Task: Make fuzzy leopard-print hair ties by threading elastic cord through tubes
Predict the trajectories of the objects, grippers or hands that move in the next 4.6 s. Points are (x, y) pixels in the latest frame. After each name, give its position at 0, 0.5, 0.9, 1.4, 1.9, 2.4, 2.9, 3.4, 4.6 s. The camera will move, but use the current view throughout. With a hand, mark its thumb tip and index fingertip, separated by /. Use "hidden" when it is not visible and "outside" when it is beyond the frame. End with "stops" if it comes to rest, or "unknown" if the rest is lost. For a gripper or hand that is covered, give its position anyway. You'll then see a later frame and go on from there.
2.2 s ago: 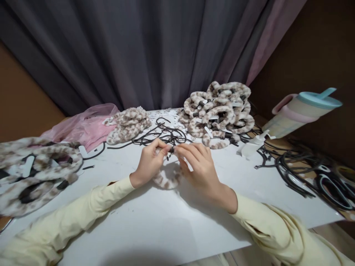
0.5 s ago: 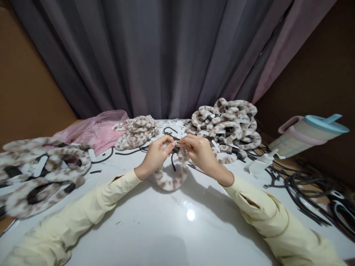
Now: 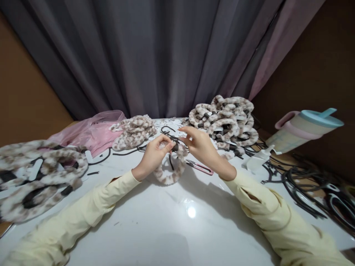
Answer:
fuzzy leopard-print ring: (170, 166) (168, 150) (173, 150) (166, 156) (166, 163) (167, 165) (165, 166) (168, 170) (164, 180)
left hand: (175, 142)/(171, 145) (172, 140)/(166, 140) (174, 140)/(171, 143) (170, 144)/(170, 146) (170, 141)/(169, 143) (170, 140)/(169, 143) (170, 140)/(168, 143) (171, 142)/(169, 147) (169, 153)/(168, 152)
right hand: (181, 138)/(176, 136) (170, 149)/(167, 153) (172, 146)/(173, 158) (166, 151)/(170, 164) (174, 150)/(168, 150) (176, 148)/(169, 147) (176, 148)/(168, 148) (178, 145)/(173, 148) (177, 144)/(175, 150)

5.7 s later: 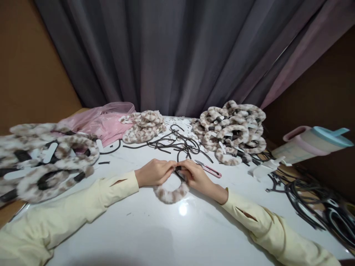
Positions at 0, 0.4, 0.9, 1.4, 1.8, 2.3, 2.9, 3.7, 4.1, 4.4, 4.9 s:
fuzzy leopard-print ring: (171, 186) (172, 186) (173, 187) (174, 191) (177, 196) (174, 187) (174, 188) (174, 188) (175, 190) (176, 186) (170, 189)
black elastic cord: (179, 171) (179, 171) (181, 168) (179, 177) (182, 181) (178, 170) (180, 166) (185, 168) (191, 179) (177, 186) (178, 187)
left hand: (173, 170)/(176, 167) (175, 171)/(173, 169) (172, 168)/(170, 169) (175, 175)/(171, 174) (176, 176)/(173, 175) (174, 170)/(173, 169) (174, 173)/(174, 171) (174, 170)/(173, 169) (174, 169)/(171, 167) (174, 167)/(170, 166) (175, 176)/(179, 172)
right hand: (182, 169)/(176, 168) (180, 171)/(182, 170) (182, 172)/(181, 164) (179, 176)/(177, 154) (186, 180)/(171, 165) (183, 175)/(177, 176) (182, 171)/(176, 154) (187, 171)/(181, 170) (191, 186)/(179, 177) (202, 181)/(190, 170) (184, 185)/(180, 182)

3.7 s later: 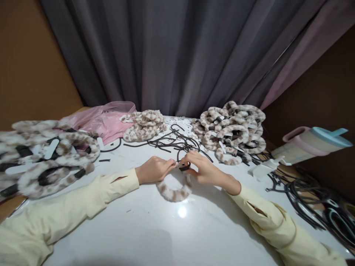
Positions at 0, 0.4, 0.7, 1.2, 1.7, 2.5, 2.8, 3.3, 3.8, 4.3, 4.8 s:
fuzzy leopard-print ring: (174, 185) (174, 188) (176, 184) (170, 186) (165, 171) (159, 118) (173, 171) stops
black elastic cord: (185, 166) (191, 176) (177, 184) (178, 184) (166, 173) (245, 153) (209, 175) (207, 175) (207, 176) (206, 176) (196, 176)
left hand: (175, 167)/(173, 167) (175, 167)/(171, 166) (174, 165)/(170, 165) (175, 174)/(179, 170) unknown
right hand: (187, 169)/(181, 168) (191, 183)/(179, 175) (202, 177)/(190, 167) (184, 183)/(180, 180) (174, 178)/(173, 180) (232, 128)/(226, 126) (205, 177)/(204, 178) (198, 181)/(191, 181) (197, 181)/(191, 182) (200, 181)/(191, 178) (205, 177)/(195, 176)

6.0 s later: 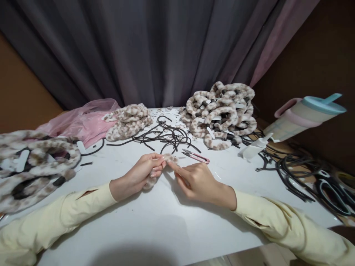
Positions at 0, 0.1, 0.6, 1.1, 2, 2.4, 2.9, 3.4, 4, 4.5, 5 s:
fuzzy leopard-print ring: (158, 169) (158, 169) (157, 167) (161, 170) (162, 161) (159, 159) (156, 158) (158, 162) (161, 164) (165, 172) (165, 171)
black elastic cord: (166, 163) (166, 162) (166, 162) (167, 170) (170, 161) (172, 165) (172, 165) (175, 164) (181, 164) (175, 167) (176, 169)
left hand: (168, 159)/(164, 163) (166, 162)/(163, 162) (164, 162)/(162, 158) (172, 159)/(165, 161) (167, 165)/(166, 171) (163, 168)/(164, 173) (164, 167)/(163, 173) (168, 178)/(171, 179) (170, 181)/(176, 180) (172, 197)/(175, 199) (170, 195)/(175, 196)
right hand: (179, 177)/(168, 163) (178, 176)/(167, 160) (176, 173)/(168, 160) (167, 169)/(175, 185) (172, 165)/(175, 176) (173, 169)/(179, 178) (175, 172)/(176, 177) (179, 166)/(176, 172) (189, 166)/(182, 157) (187, 161)/(180, 145) (184, 179)/(179, 176)

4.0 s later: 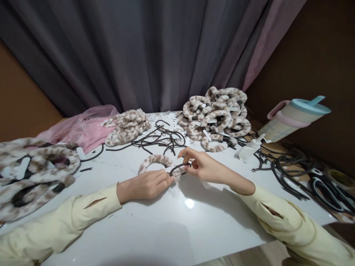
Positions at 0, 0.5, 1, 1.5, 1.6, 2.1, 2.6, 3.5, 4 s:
fuzzy leopard-print ring: (159, 167) (163, 175) (163, 174) (161, 173) (161, 173) (162, 167) (165, 164) (157, 170) (162, 163)
black elastic cord: (178, 166) (172, 170) (173, 172) (171, 170) (171, 169) (170, 167) (171, 159) (164, 166) (162, 166)
left hand: (167, 184)/(174, 182) (170, 199)/(173, 201) (168, 197)/(173, 198) (167, 195)/(174, 196) (166, 195)/(174, 196) (170, 185)/(171, 181) (169, 174)/(166, 179) (163, 164)/(158, 166) (162, 164)/(160, 168)
right hand: (186, 168)/(179, 160) (184, 163)/(177, 148) (181, 181)/(176, 178) (177, 195)/(175, 187) (175, 193)/(176, 189) (180, 175)/(174, 179) (178, 173)/(172, 173) (166, 175)/(164, 167) (168, 175)/(180, 188)

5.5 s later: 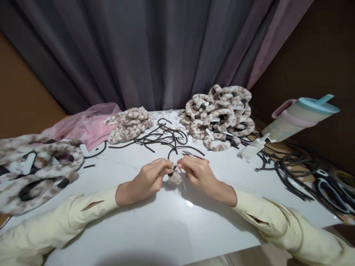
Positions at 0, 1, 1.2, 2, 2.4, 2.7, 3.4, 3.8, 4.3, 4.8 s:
fuzzy leopard-print ring: (171, 174) (165, 170) (166, 173) (166, 174) (170, 168) (173, 165) (168, 161) (173, 155) (180, 160) (181, 158)
black elastic cord: (173, 170) (175, 170) (175, 173) (171, 172) (176, 169) (175, 165) (175, 156) (176, 154) (178, 160) (180, 158)
left hand: (166, 167)/(171, 171) (164, 175)/(174, 175) (165, 181)/(176, 180) (170, 184)/(172, 185) (174, 180)/(177, 174) (172, 174)/(175, 174) (180, 144)/(170, 154) (182, 138)/(173, 150) (182, 147)/(177, 153) (180, 145)/(181, 146)
right hand: (185, 165)/(179, 173) (186, 167)/(181, 174) (182, 164)/(177, 172) (172, 185)/(169, 179) (181, 172)/(175, 174) (183, 171)/(175, 174) (183, 155)/(179, 151) (178, 158)/(174, 157) (184, 160)/(188, 170) (195, 157)/(188, 158)

